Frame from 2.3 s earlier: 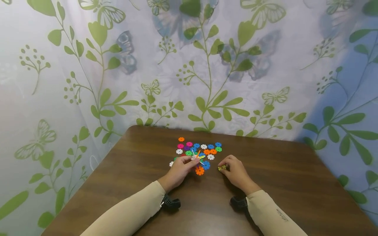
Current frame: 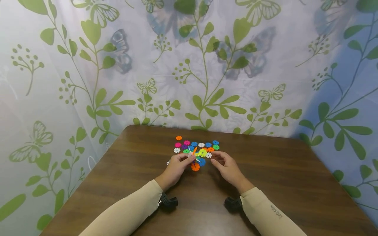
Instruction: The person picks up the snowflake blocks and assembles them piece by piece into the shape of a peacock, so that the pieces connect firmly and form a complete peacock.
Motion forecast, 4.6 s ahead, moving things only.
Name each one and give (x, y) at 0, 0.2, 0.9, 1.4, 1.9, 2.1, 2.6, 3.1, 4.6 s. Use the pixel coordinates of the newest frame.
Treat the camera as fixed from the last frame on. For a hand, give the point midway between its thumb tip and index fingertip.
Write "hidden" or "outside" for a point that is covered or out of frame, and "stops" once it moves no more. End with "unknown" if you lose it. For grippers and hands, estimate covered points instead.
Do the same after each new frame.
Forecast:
multicolored snowflake block assembly: (197, 158) (197, 158) (198, 159) (199, 160) (201, 162) (201, 162) (202, 163) (203, 163) (199, 159)
yellow snowflake block: (203, 153) (203, 153) (205, 155) (206, 156) (208, 162) (208, 163) (209, 165) (211, 166) (205, 159)
white snowflake block: (209, 155) (209, 155) (210, 161) (213, 167) (215, 157) (213, 156) (210, 158) (211, 158) (204, 151)
left hand: (198, 158) (198, 158) (200, 159) (201, 161) (203, 162) (203, 163) (204, 163) (205, 163) (199, 154)
right hand: (214, 157) (214, 159) (214, 165) (215, 167) (218, 155) (216, 154) (213, 157) (212, 156) (219, 155)

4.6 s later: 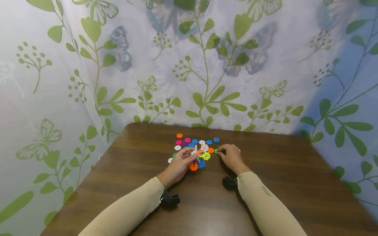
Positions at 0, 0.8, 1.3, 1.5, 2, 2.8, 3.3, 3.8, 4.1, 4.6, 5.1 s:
yellow snowflake block: (206, 156) (206, 159) (206, 163) (206, 163) (206, 167) (207, 167) (207, 164) (202, 160) (204, 160) (203, 161) (204, 155)
white snowflake block: (204, 148) (207, 151) (209, 156) (209, 157) (210, 160) (210, 160) (210, 156) (204, 151) (205, 152) (204, 152) (203, 147)
light green snowflake block: (216, 151) (214, 144) (206, 148) (206, 149) (207, 152) (205, 153) (204, 148) (198, 144) (200, 144) (200, 144) (195, 142)
orange snowflake block: (211, 150) (211, 150) hidden hidden hidden hidden hidden (210, 150) (211, 154) (214, 160) (213, 156)
left hand: (200, 152) (202, 153) (204, 157) (204, 157) (206, 159) (205, 160) (203, 156) (199, 151) stops
right hand: (220, 152) (217, 142) (210, 145) (210, 146) (211, 150) (209, 152) (209, 144) (213, 153) (214, 159) (215, 160) (214, 155)

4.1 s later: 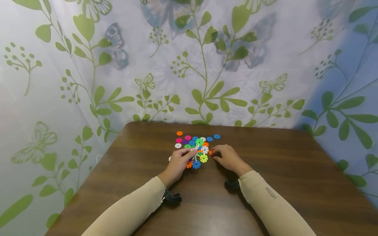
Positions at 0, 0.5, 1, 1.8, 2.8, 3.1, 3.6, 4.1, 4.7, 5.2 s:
multicolored snowflake block assembly: (198, 153) (198, 153) (197, 152) (189, 146) (189, 146) (190, 146) (191, 146) (192, 147) (192, 146) (187, 144)
yellow snowflake block: (204, 158) (203, 158) (205, 153) (193, 138) (191, 138) (192, 139) (193, 141) (194, 142) (195, 142) (189, 138)
white snowflake block: (205, 149) (204, 150) (203, 145) (185, 138) (182, 138) (183, 140) (184, 142) (185, 143) (186, 144) (180, 139)
light green snowflake block: (200, 142) (200, 142) (195, 140) (178, 144) (176, 146) (178, 147) (177, 147) (178, 148) (179, 149) (173, 144)
orange snowflake block: (211, 152) (215, 158) (213, 154) (209, 152) (205, 151) (204, 151) (204, 153) (205, 153) (205, 153) (201, 151)
left hand: (200, 150) (200, 150) (198, 150) (192, 144) (193, 144) (195, 145) (197, 147) (198, 148) (197, 148) (193, 147)
right hand: (215, 156) (216, 158) (215, 152) (211, 149) (210, 149) (209, 149) (209, 149) (209, 150) (209, 149) (204, 159)

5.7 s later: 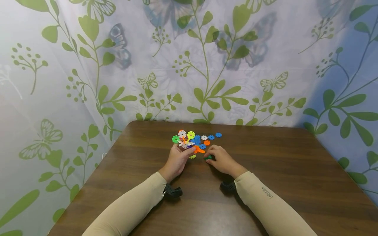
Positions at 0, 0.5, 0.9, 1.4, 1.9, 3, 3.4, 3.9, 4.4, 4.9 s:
multicolored snowflake block assembly: (188, 141) (189, 142) (190, 141) (190, 142) (191, 144) (180, 139) (182, 140) (185, 141) stops
yellow snowflake block: (191, 135) (192, 135) (193, 136) (193, 136) (196, 140) (182, 133) (185, 134) (188, 135) stops
white snowflake block: (182, 134) (183, 134) (185, 134) (186, 135) (188, 137) (174, 133) (177, 134) (180, 134) stops
orange snowflake block: (201, 151) (202, 153) (201, 153) (201, 154) (202, 157) (193, 146) (195, 149) (197, 150) (198, 151) (199, 154)
dark green snowflake block: (209, 157) (210, 159) (207, 150) (203, 150) (203, 152) (193, 143) (196, 145) (198, 146) (199, 147) (200, 149)
yellow snowflake block: (193, 157) (193, 157) (193, 157) (193, 157) (193, 157) (193, 157) (195, 161) (201, 169) (205, 168) (209, 147)
right hand: (208, 160) (209, 161) (210, 150) (207, 150) (206, 152) (201, 157) (199, 165) (202, 167) (204, 171) (210, 147)

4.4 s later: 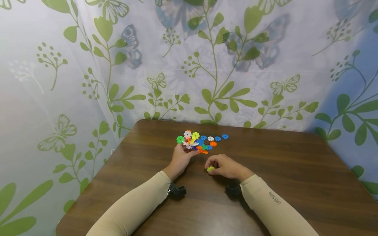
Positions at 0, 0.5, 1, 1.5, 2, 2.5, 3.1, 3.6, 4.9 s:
yellow snowflake block: (196, 136) (197, 137) (197, 141) (196, 142) (196, 143) (194, 139) (192, 138) (194, 140) (199, 145)
white snowflake block: (188, 134) (189, 136) (188, 138) (188, 139) (188, 140) (186, 137) (184, 136) (187, 138) (192, 142)
orange snowflake block: (204, 152) (205, 155) (204, 161) (204, 161) (204, 161) (202, 158) (199, 156) (201, 158) (203, 163)
dark green snowflake block: (206, 147) (207, 150) (204, 156) (204, 156) (204, 157) (203, 153) (201, 151) (203, 154) (204, 159)
yellow snowflake block: (211, 169) (215, 149) (209, 151) (207, 151) (206, 151) (204, 148) (201, 147) (204, 149) (205, 155)
blue snowflake block: (210, 147) (210, 147) (210, 147) (210, 147) (210, 147) (210, 147) (209, 148) (211, 158) (206, 149)
right hand: (210, 172) (217, 149) (211, 151) (210, 151) (208, 151) (212, 147) (210, 155) (213, 160) (210, 151)

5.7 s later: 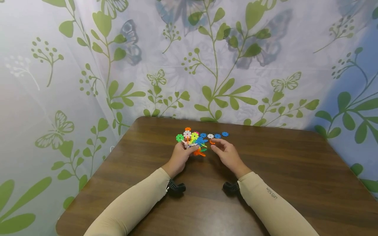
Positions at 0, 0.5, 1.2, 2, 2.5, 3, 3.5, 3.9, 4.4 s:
yellow snowflake block: (194, 136) (195, 136) (195, 137) (196, 139) (200, 141) (202, 144) (201, 140) (192, 135) (193, 134)
white snowflake block: (187, 134) (188, 134) (187, 135) (189, 136) (193, 137) (196, 139) (194, 136) (184, 133) (186, 132)
light green snowflake block: (180, 138) (180, 138) (180, 138) (181, 138) (185, 139) (187, 140) (186, 138) (176, 136) (178, 136)
blue snowflake block: (204, 141) (204, 141) (204, 143) (205, 145) (205, 149) (204, 147) (202, 144) (201, 143) (202, 141)
orange snowflake block: (213, 143) (215, 144) (218, 146) (212, 141) (209, 144) (209, 146) (208, 142) (199, 138) (200, 137)
brown snowflake block: (207, 140) (207, 140) (207, 140) (207, 140) (207, 140) (207, 140) (207, 140) (207, 140) (216, 149)
right hand: (213, 144) (208, 148) (217, 148) (214, 141) (212, 145) (210, 147) (209, 143) (216, 142) (217, 151)

